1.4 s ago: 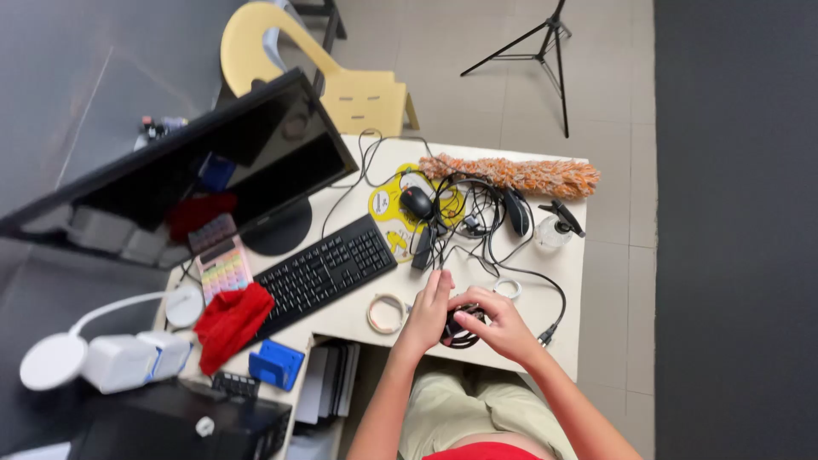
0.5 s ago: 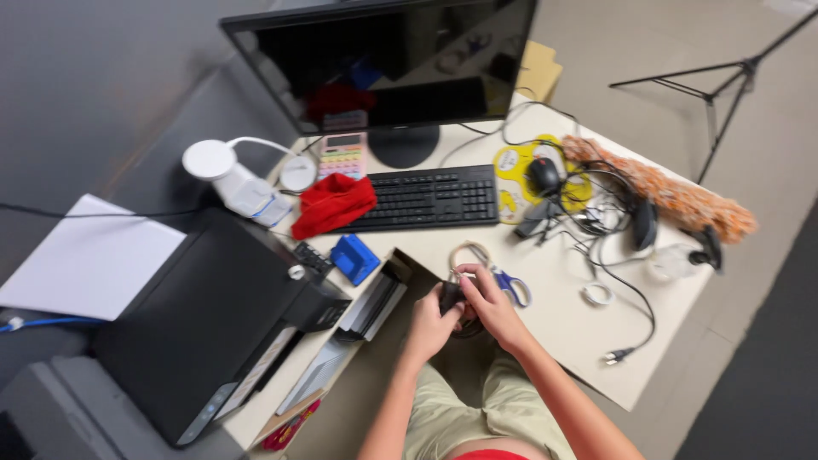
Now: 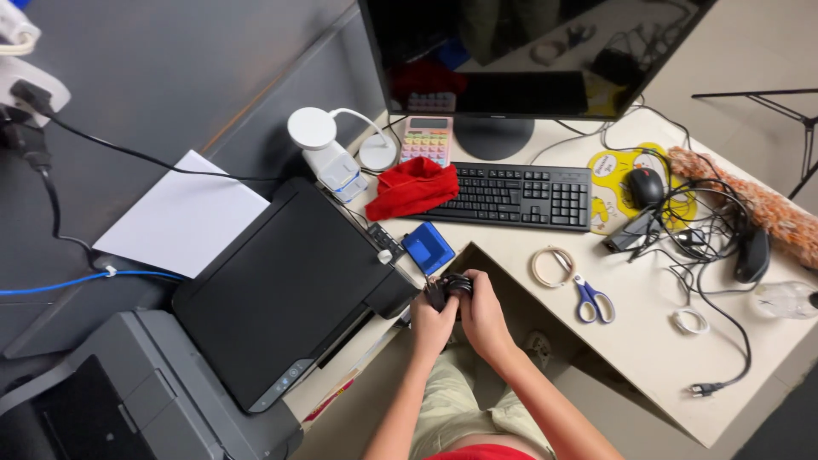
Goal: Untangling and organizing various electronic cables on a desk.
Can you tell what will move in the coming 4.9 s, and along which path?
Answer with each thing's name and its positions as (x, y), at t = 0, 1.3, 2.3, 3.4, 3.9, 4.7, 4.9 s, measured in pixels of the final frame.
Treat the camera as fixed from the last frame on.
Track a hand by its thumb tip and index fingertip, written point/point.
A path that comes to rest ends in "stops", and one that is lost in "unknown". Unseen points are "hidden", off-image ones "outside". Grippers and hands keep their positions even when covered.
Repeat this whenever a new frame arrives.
coiled black power cable: (450, 291) (434, 274) (427, 268) (432, 290) (418, 260) (412, 269) (417, 272)
left hand: (458, 291)/(450, 284) (438, 273)/(432, 266) (431, 267)/(421, 256) (438, 289)/(427, 266) (419, 260)/(417, 255) (419, 268)/(428, 258) (423, 265)/(434, 258)
right hand: (461, 290)/(466, 275) (442, 278)/(441, 260) (428, 263)/(428, 249) (420, 275)/(422, 259) (425, 271)/(425, 254) (423, 289)/(417, 283) (433, 292)/(416, 274)

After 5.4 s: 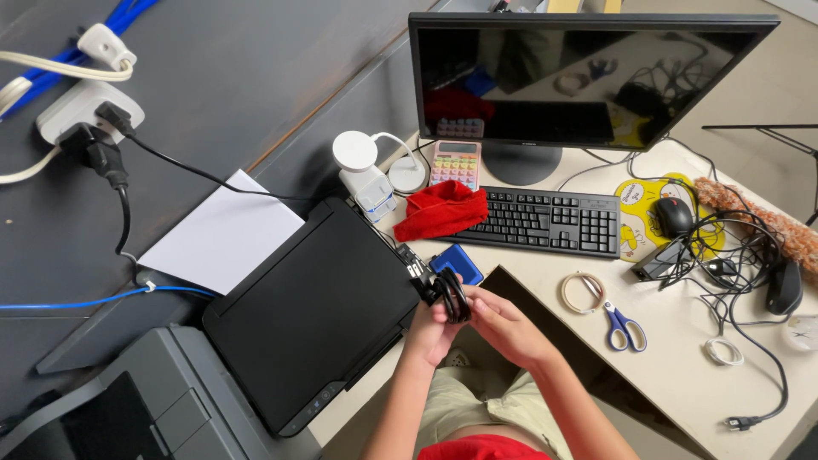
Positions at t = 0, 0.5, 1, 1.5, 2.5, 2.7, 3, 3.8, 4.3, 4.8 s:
coiled black power cable: (447, 294) (456, 294) (451, 288) (464, 293) (465, 287) (470, 291) (472, 295) (465, 308) (439, 318) (438, 319)
left hand: (450, 286)/(458, 279) (461, 287)/(474, 286) (452, 276)/(455, 275) (469, 292)/(476, 290) (457, 286)/(453, 273) (463, 293)/(457, 281) (463, 303)/(465, 278) (458, 312)/(457, 281) (420, 315)/(422, 311) (412, 316)/(414, 313)
right hand: (477, 302)/(449, 295) (468, 325)/(464, 303) (473, 320)/(475, 287) (470, 326)/(484, 310) (474, 300)/(474, 260) (482, 295)/(482, 282) (486, 297)/(480, 274) (479, 308)/(478, 296) (449, 321)/(448, 303) (432, 270)/(430, 260)

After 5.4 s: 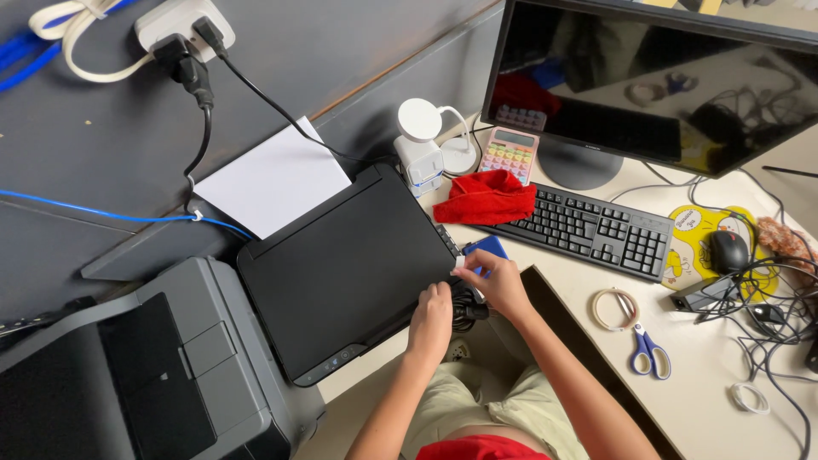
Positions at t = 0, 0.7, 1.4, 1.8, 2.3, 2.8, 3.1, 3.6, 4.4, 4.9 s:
coiled black power cable: (465, 308) (471, 308) (483, 319) (475, 319) (473, 314) (471, 320) (472, 320) (475, 318) (484, 316) (490, 318)
small white tape strip: (459, 264) (481, 270) (477, 276) (468, 284) hidden hidden hidden hidden hidden hidden
left hand: (441, 303)/(444, 296) (449, 299)/(456, 277) (458, 302)/(460, 280) (460, 294)/(461, 289) (463, 289)/(465, 281) (461, 292)/(460, 278) (461, 289)/(458, 284) (465, 287)/(463, 278) (473, 285)/(470, 284) (479, 298)/(482, 286)
right hand: (456, 273)/(467, 271) (479, 277)/(486, 281) (479, 278)/(487, 275) (470, 297)/(474, 290) (473, 299)/(475, 294) (474, 303)/(472, 291) (475, 300)/(472, 291) (480, 310)/(474, 295) (484, 290)/(487, 287) (500, 278)/(505, 277)

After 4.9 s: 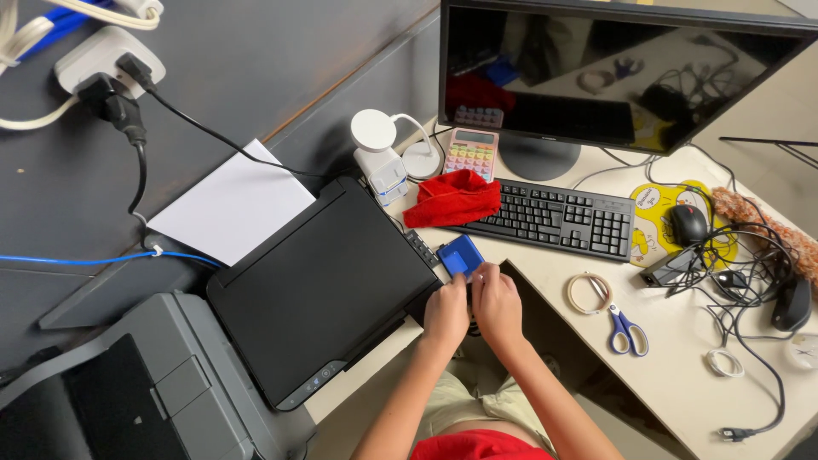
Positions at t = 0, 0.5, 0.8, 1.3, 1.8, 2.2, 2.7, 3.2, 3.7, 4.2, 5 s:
coiled black power cable: (472, 314) (476, 321) (483, 327) (493, 337) (489, 336) (480, 339) (470, 324) (475, 324) stops
left hand: (460, 295)/(461, 283) (482, 310)/(468, 292) (474, 321)/(465, 296) (485, 335)/(476, 307) (480, 331)/(469, 307) (473, 328)/(468, 304) (459, 293)/(455, 293) (466, 304)/(463, 296) stops
right hand: (476, 274)/(481, 272) (478, 279)/(485, 273) (479, 280)/(485, 275) (477, 285)/(487, 279) (477, 300)/(484, 293) (476, 310)/(482, 305) (470, 304)/(472, 300) (476, 311)/(475, 305) (473, 320)/(470, 309) (478, 312)/(479, 307) (475, 314)/(476, 302)

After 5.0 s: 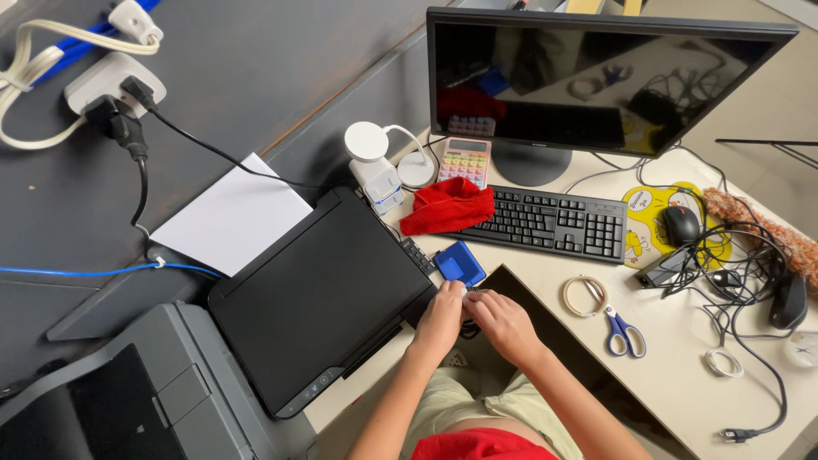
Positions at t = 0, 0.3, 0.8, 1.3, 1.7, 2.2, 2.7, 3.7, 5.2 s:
coiled black power cable: (469, 319) (477, 303) (476, 307) (472, 303) (476, 295) (463, 313) (458, 303) (461, 301) (455, 295)
small white tape strip: hidden (464, 298) (465, 304) (470, 298) (473, 292) (461, 315) (463, 318) (466, 311) (454, 306)
left hand: (458, 305)/(459, 294) (463, 312)/(467, 284) (465, 316)/(469, 288) (467, 308)/(465, 271) (428, 299)/(451, 303) (434, 286)/(447, 280) (433, 290)/(437, 272) (432, 294)/(437, 277) (435, 280)/(448, 277)
right hand: (471, 315)/(471, 303) (469, 317)/(469, 281) (471, 326)/(477, 298) (471, 320)/(471, 289) (471, 313)/(480, 278) (457, 337)/(456, 297) (466, 335)/(465, 308) (478, 306)/(483, 297) (464, 313)/(470, 319)

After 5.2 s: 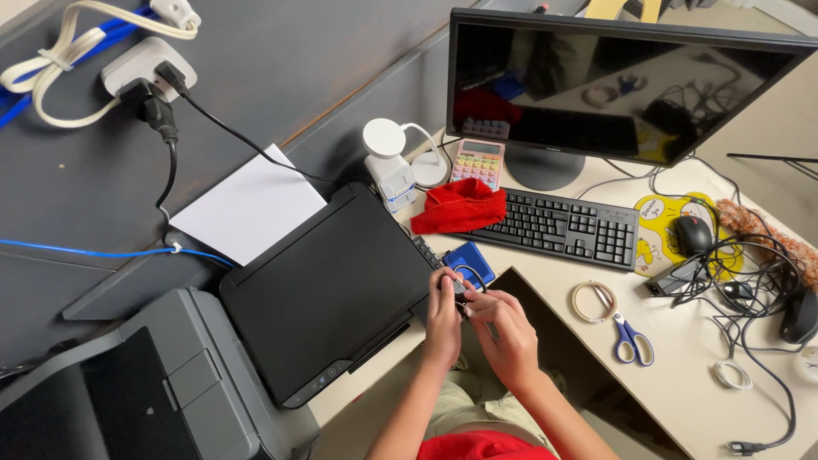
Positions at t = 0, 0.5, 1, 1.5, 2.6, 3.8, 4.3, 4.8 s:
coiled black power cable: (463, 294) (459, 295) (458, 298) (457, 300) (458, 295) (472, 296) (481, 298) (480, 295)
small white tape strip: (463, 304) (464, 312) (458, 310) (460, 310) (463, 311) (482, 303) hidden hidden
left hand: (443, 279)/(456, 277) (448, 283)/(457, 282) (441, 283)/(450, 284) (446, 288)/(450, 294) (450, 298)/(454, 299) (469, 289)/(490, 286) (481, 297)/(480, 267) (476, 296)/(471, 275)
right hand: (472, 312)/(479, 317) (476, 321)/(480, 325) (474, 318)/(480, 317) (473, 304)/(481, 304) (474, 301)/(482, 297) (472, 311)/(473, 293) (495, 295)/(484, 293) (489, 299)/(481, 296)

